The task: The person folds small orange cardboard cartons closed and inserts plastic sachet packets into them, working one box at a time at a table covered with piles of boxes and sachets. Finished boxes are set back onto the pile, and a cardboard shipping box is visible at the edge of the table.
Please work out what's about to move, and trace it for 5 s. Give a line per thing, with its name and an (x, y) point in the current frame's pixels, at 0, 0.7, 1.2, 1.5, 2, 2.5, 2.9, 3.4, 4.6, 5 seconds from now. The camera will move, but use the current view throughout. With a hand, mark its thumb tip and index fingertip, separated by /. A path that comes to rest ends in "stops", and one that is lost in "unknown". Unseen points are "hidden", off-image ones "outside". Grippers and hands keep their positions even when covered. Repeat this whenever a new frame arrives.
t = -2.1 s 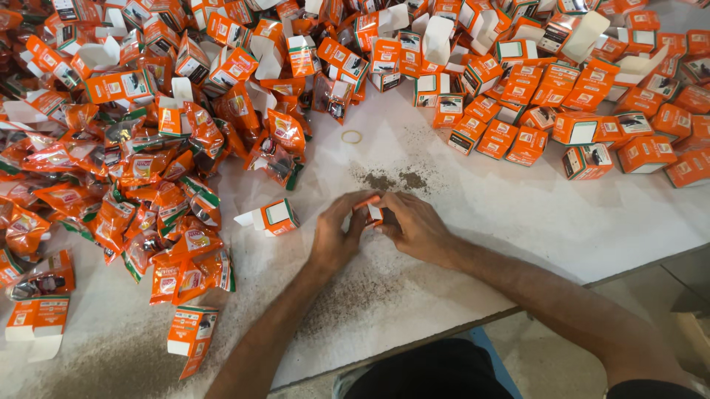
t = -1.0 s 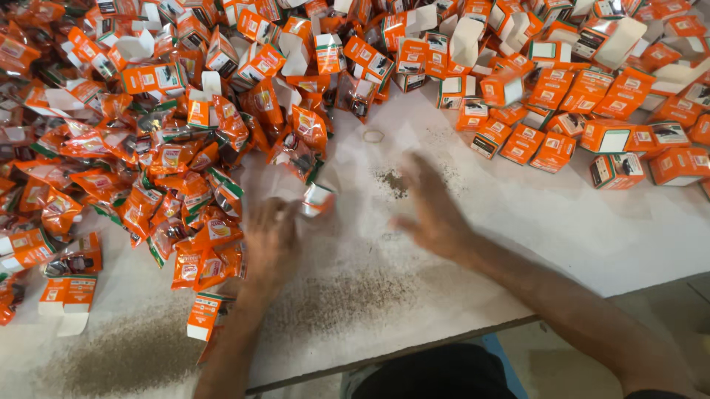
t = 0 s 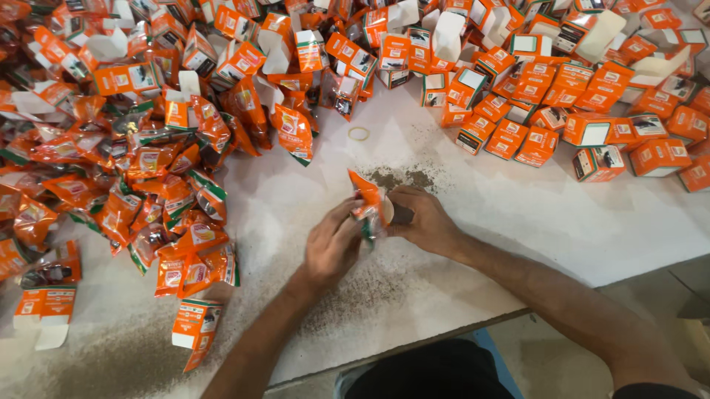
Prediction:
small orange carton: (385, 211) (375, 207) (368, 209) (370, 209) (371, 212) (377, 209) (380, 205) (492, 107) stops
small orange carton: (238, 64) (238, 64) (238, 64) (238, 64) (238, 64) (238, 64) (238, 64) (199, 79) (385, 199) (376, 203)
orange plastic sachet: (294, 134) (294, 134) (294, 134) (294, 134) (294, 134) (294, 134) (294, 134) (294, 134) (385, 213) (380, 207)
left hand: (363, 225)/(362, 215) (373, 205)/(362, 195) (348, 210)/(366, 204) (372, 205)/(368, 205) (359, 212)/(367, 197) (375, 219)/(371, 210) (369, 226)/(368, 197) (208, 105)/(178, 77) (376, 224)/(380, 203) (379, 206)/(376, 195)
right hand: (382, 236)/(380, 204) (380, 232)/(380, 188) (388, 229)/(370, 200) (383, 229)/(382, 209) (383, 229)/(384, 206) (382, 225)/(388, 200) (387, 211)/(373, 194) (393, 195)/(404, 153) (391, 226)/(379, 198) (381, 232)/(378, 195)

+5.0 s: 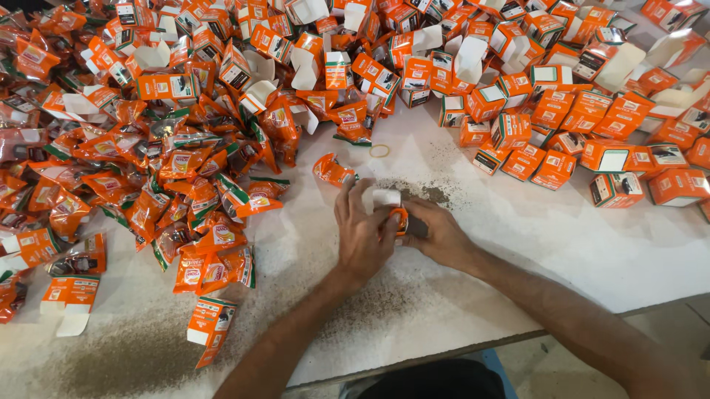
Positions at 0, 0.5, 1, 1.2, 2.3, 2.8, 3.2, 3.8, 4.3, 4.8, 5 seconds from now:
small orange carton: (392, 217) (390, 218) (387, 222) (391, 223) (491, 96) (517, 88) stops
small orange carton: (337, 70) (337, 70) (337, 70) (337, 70) (337, 70) (409, 182) (391, 211) (393, 217) (386, 219) stops
orange plastic sachet: (333, 171) (333, 171) (333, 171) (333, 171) (333, 171) (333, 171) (335, 173) (397, 218) (388, 216) (386, 220) hidden
left hand: (394, 220)/(392, 209) (386, 209)/(386, 200) (388, 217)/(389, 216) (389, 236)/(391, 216) (354, 126)/(356, 84) (389, 203)/(411, 185) (330, 186)/(345, 163) (387, 225)/(394, 207) (390, 219)/(390, 207) (370, 214)/(375, 214) (376, 215)/(374, 211)
right hand: (395, 246)/(394, 209) (398, 242)/(396, 208) (396, 245)/(393, 221) (396, 241)/(408, 213) (440, 168)/(490, 119) (407, 209)/(414, 169) (393, 235)/(397, 197) (391, 246)/(396, 209) (392, 245)/(396, 201) (396, 243)/(389, 215) (395, 243)/(388, 216)

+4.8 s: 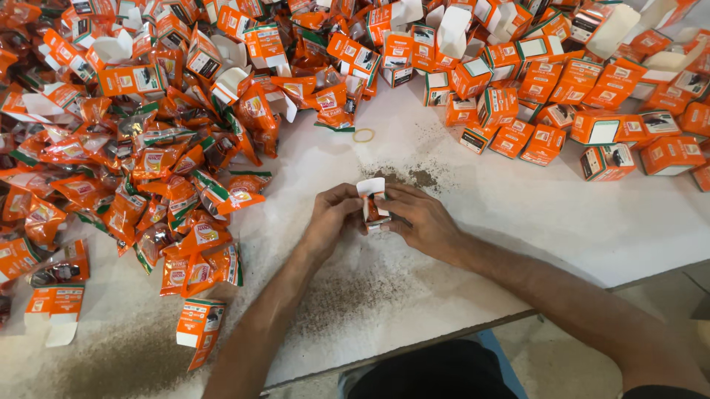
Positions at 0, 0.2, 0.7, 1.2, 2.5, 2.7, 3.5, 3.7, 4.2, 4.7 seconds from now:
open orange carton with white flap: hidden hidden hidden hidden hidden hidden (378, 173) (378, 173) (378, 173) (362, 156)
bunch of closed orange cartons: (564, 100) (564, 100) (564, 100) (564, 100) (633, 82) (620, 84) (609, 82) (633, 71) (664, 83) (560, 87)
bunch of open orange cartons: hidden hidden (422, 49) (422, 49) (422, 49) (406, 60) (445, 93) (445, 93) (445, 93) (402, 96)
left hand: (358, 200)/(363, 201) (365, 201)/(363, 197) (379, 215)/(379, 203) (375, 227)/(374, 216) (382, 230)/(381, 201) (389, 233)/(385, 201) (387, 229)/(384, 195) (387, 229)/(384, 194) (380, 223)/(377, 188) (366, 174)/(344, 136)
right hand: (386, 229)/(378, 201) (385, 229)/(377, 203) (386, 223)/(399, 195) (387, 229)/(376, 203) (514, 42)/(544, 13) (457, 26)/(471, 10) (568, 14)/outside (643, 17)/(680, 6) (555, 62)/(571, 34) (420, 74)/(416, 53)

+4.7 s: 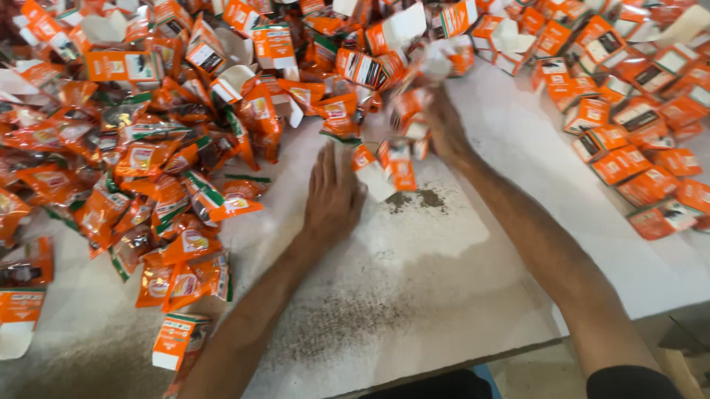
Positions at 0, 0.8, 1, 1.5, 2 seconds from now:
open orange carton with white flap: (368, 168) (288, 234) stops
bunch of open orange cartons: (410, 111) (361, 135) (346, 137) (354, 179) (354, 179)
open orange carton: hidden hidden (423, 76) (421, 99) (371, 233)
bunch of orange plastic sachets: (186, 274) (186, 274) (186, 274) (193, 262) (272, 146)
left hand: (364, 185)/(346, 145) (334, 141)/(325, 108) (296, 144)/(282, 107) (235, 297)/(156, 257) (311, 162)/(247, 125)
right hand: (427, 91)/(423, 70) (406, 90)/(398, 71) (378, 101)/(372, 82) (418, 121)/(435, 91) (391, 240)/(378, 220)

